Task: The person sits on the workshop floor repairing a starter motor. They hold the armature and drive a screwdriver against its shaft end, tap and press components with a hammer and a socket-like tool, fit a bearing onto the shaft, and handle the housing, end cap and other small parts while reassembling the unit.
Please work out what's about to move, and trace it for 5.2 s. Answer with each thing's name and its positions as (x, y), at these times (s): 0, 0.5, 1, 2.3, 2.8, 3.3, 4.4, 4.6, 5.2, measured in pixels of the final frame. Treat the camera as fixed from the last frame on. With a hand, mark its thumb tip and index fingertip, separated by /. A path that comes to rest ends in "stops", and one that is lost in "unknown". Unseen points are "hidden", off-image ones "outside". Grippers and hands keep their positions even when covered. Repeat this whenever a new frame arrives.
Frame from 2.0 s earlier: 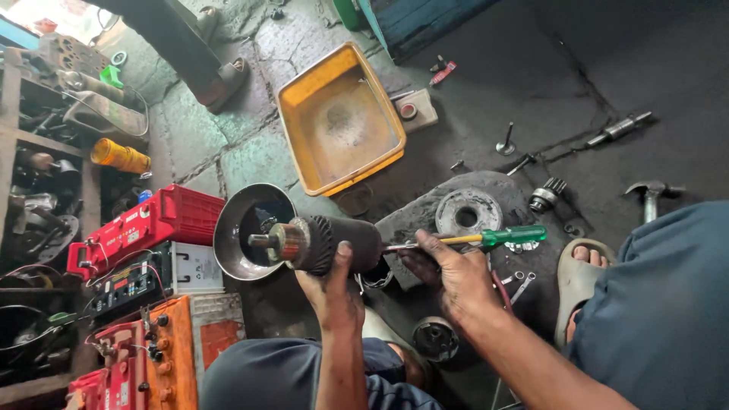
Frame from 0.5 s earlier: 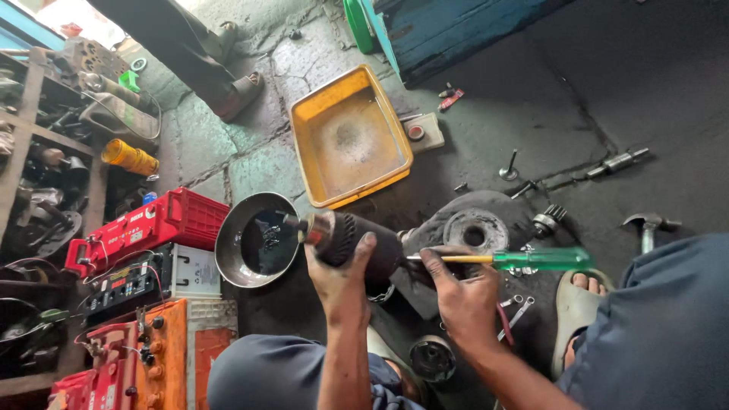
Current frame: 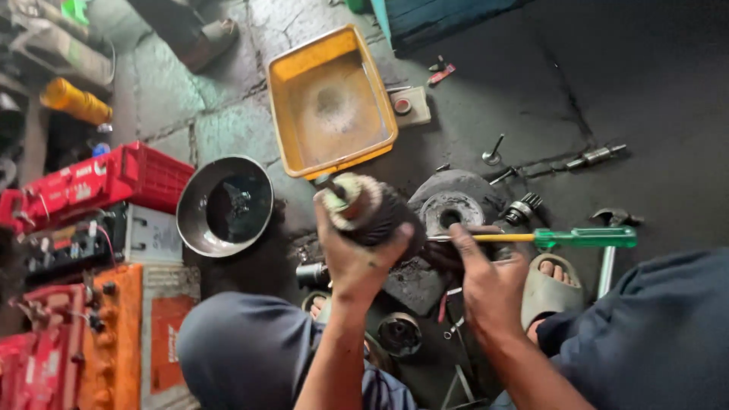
starter motor armature: (378, 216) (406, 194) (401, 199) (433, 196) (436, 193) (422, 189) (411, 195) (400, 187) (359, 211)
green-handled screwdriver: (533, 238) (544, 244) (542, 233) (566, 236) (575, 233) (537, 234) (564, 211) (565, 199) (577, 184)
left hand: (407, 226)/(354, 187) (442, 216)/(397, 160) (426, 213)/(383, 154) (471, 213)/(425, 160) (465, 211)/(430, 144) (468, 197)/(430, 153) (458, 201)/(392, 140) (421, 178)/(373, 150) (312, 169)/(329, 163)
right hand: (455, 230)/(459, 230) (468, 225)/(469, 223) (470, 215)/(469, 216) (499, 224)/(495, 226) (500, 215)/(500, 214) (491, 214)/(482, 212) (484, 209)/(482, 211) (495, 192)/(486, 193) (521, 215)/(521, 202)

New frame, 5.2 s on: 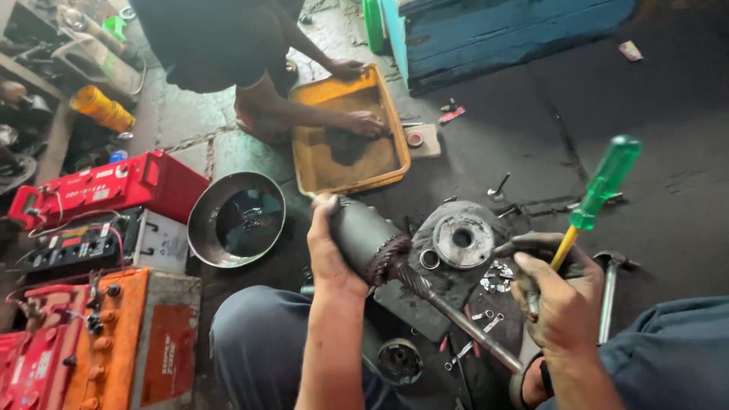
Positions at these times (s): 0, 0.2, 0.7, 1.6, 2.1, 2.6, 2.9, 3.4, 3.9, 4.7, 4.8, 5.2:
starter motor armature: (370, 243) (380, 245) (415, 258) (423, 266) (395, 247) (329, 237) (306, 244) (344, 254) (353, 257) (357, 265) (358, 264) (344, 262)
green-handled screwdriver: (572, 233) (505, 243) (466, 256) (461, 267) (465, 265) (515, 248) (554, 245) (545, 243) (541, 248) (530, 239) (525, 237) (520, 229)
thin flat washer: hidden hidden hidden hidden hidden (485, 292) (500, 286) (487, 276) (485, 287) (485, 270) (478, 267) (478, 259)
left hand: (331, 200)/(346, 196) (342, 199)/(353, 197) (391, 211)/(397, 209) (404, 215)/(402, 215) (365, 203)/(376, 206) (284, 209)/(291, 203) (264, 223)/(273, 218) (310, 229)/(313, 229) (320, 228)/(336, 228) (320, 241)/(348, 237) (321, 242)/(350, 236) (302, 244)/(325, 235)
right hand: (521, 258)/(521, 246) (476, 272)/(475, 267) (457, 285)/(441, 290) (451, 302)/(445, 305) (464, 298)/(451, 298) (499, 278)/(494, 289) (524, 277)/(520, 289) (515, 279)/(512, 283) (518, 287)/(511, 303) (508, 270)/(500, 269) (500, 268)/(492, 266) (498, 259)/(497, 259)

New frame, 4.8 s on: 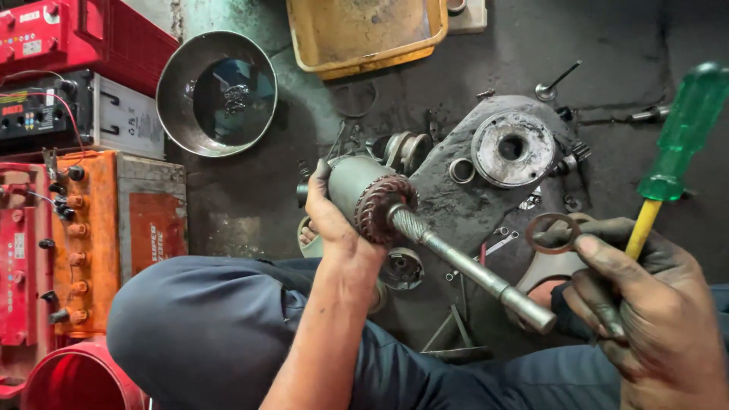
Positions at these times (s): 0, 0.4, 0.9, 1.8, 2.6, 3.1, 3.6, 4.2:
starter motor armature: (369, 198) (353, 198) (305, 180) (304, 174) (310, 173) (369, 190) (411, 187) (447, 170)
green-handled screwdriver: (652, 205) (637, 188) (536, 189) (492, 204) (594, 195) (650, 186) (688, 198) (726, 200)
thin flat washer: (552, 233) (548, 219) (487, 222) hidden (551, 229) (645, 220) (676, 236) (695, 244)
short metal bushing: (461, 170) (461, 170) (461, 170) (465, 218) (526, 222) (650, 210) (727, 224) outside
left hand: (319, 162)/(361, 157) (292, 167)/(327, 155) (241, 169)/(286, 140) (227, 174)/(258, 141) (234, 168)/(266, 148) (311, 155)/(334, 155) (387, 139)/(364, 142) (447, 116)/(416, 126)
right hand: (591, 243)/(575, 235) (585, 226)/(578, 223) (507, 225)/(523, 211) (488, 235)/(497, 203) (563, 240)/(554, 214) (707, 229)/(617, 208) outside/(634, 222) outside/(641, 233)

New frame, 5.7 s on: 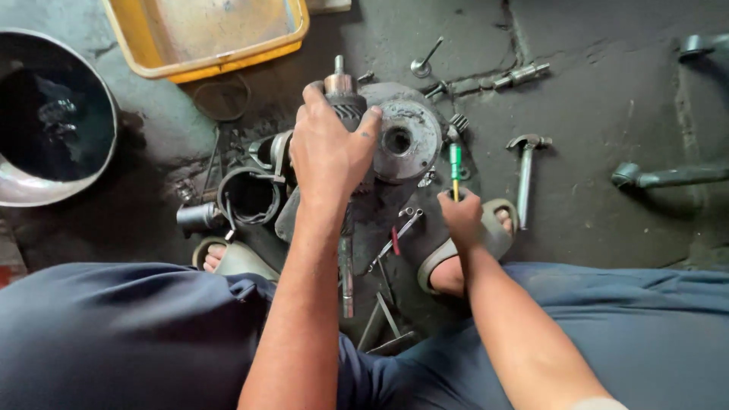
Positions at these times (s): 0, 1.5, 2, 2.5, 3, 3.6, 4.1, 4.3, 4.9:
starter motor armature: (347, 154) (324, 155) (323, 155) (309, 148) (324, 122) stops
green-handled screwdriver: (456, 182) (477, 150) stops
thin flat washer: hidden hidden hidden hidden (524, 110) (444, 118) (431, 119) (434, 121) (430, 128)
short metal bushing: hidden (438, 189) (435, 188) (458, 170) (525, 112) (445, 120) (436, 119) (440, 121) (436, 128)
left hand: (375, 110)/(317, 88) (358, 111)/(301, 88) (358, 114)/(301, 92) (331, 97)/(292, 72) (388, 106)/(383, 75) (446, 151)/(439, 89) (432, 146)/(429, 96) (435, 154)/(429, 101) (431, 155)/(430, 101)
right hand: (442, 189)/(450, 193) (430, 197)/(438, 177) (429, 192)/(438, 182) (467, 148)/(465, 148) (562, 111)/(531, 70) (474, 116)/(452, 99) (449, 135)/(451, 100) (443, 141)/(445, 106) (443, 141)/(439, 113)

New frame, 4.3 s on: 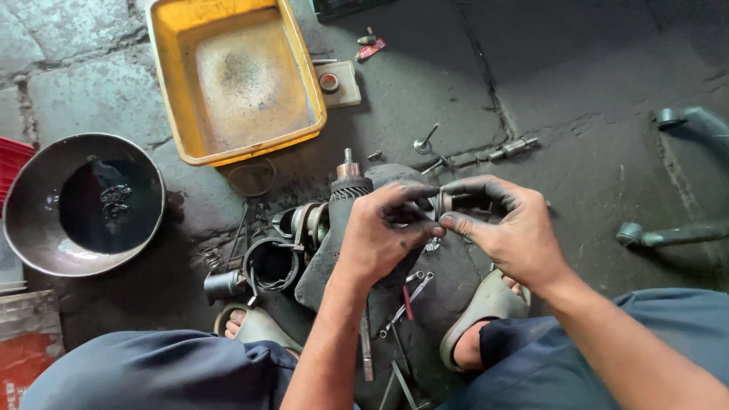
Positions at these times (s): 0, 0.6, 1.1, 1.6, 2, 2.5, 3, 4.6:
thin flat washer: (439, 205) (435, 210) (418, 208) (412, 211) (382, 179) (327, 173) (341, 176) hidden
short metal bushing: (444, 205) (441, 210) (427, 209) (420, 212) (474, 197) hidden hidden hidden
round metal end plate: (407, 211) (407, 211) (407, 211) (407, 211) (407, 211) (404, 216) (449, 196) (423, 178)
left hand: (441, 234)/(434, 190) (437, 234)/(434, 189) (419, 233)/(418, 186) (409, 231)/(414, 195) (384, 193)/(381, 163) (335, 182)/(320, 163) (356, 183)/(337, 166) unknown
right hand: (447, 221)/(448, 191) (447, 222)/(443, 197) (449, 234)/(447, 190) (427, 251)/(421, 186) (463, 200)/(460, 173) (425, 216)/(433, 230) (456, 185)/(453, 193) (437, 168)/(441, 158)

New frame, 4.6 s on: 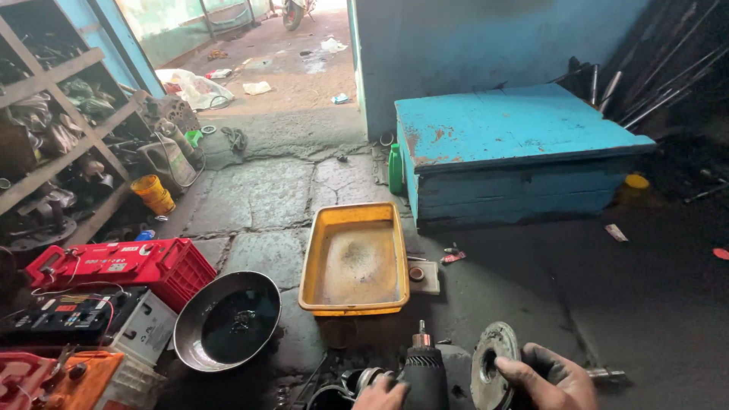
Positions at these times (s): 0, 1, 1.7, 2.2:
short metal bushing: hidden (520, 374) (470, 365) (490, 370)
round metal end plate: (493, 367) (454, 383) (456, 370) (446, 359)
right hand: (506, 362)/(512, 356) (514, 380)/(514, 353) (470, 392)/(472, 364) (484, 394)/(488, 376)

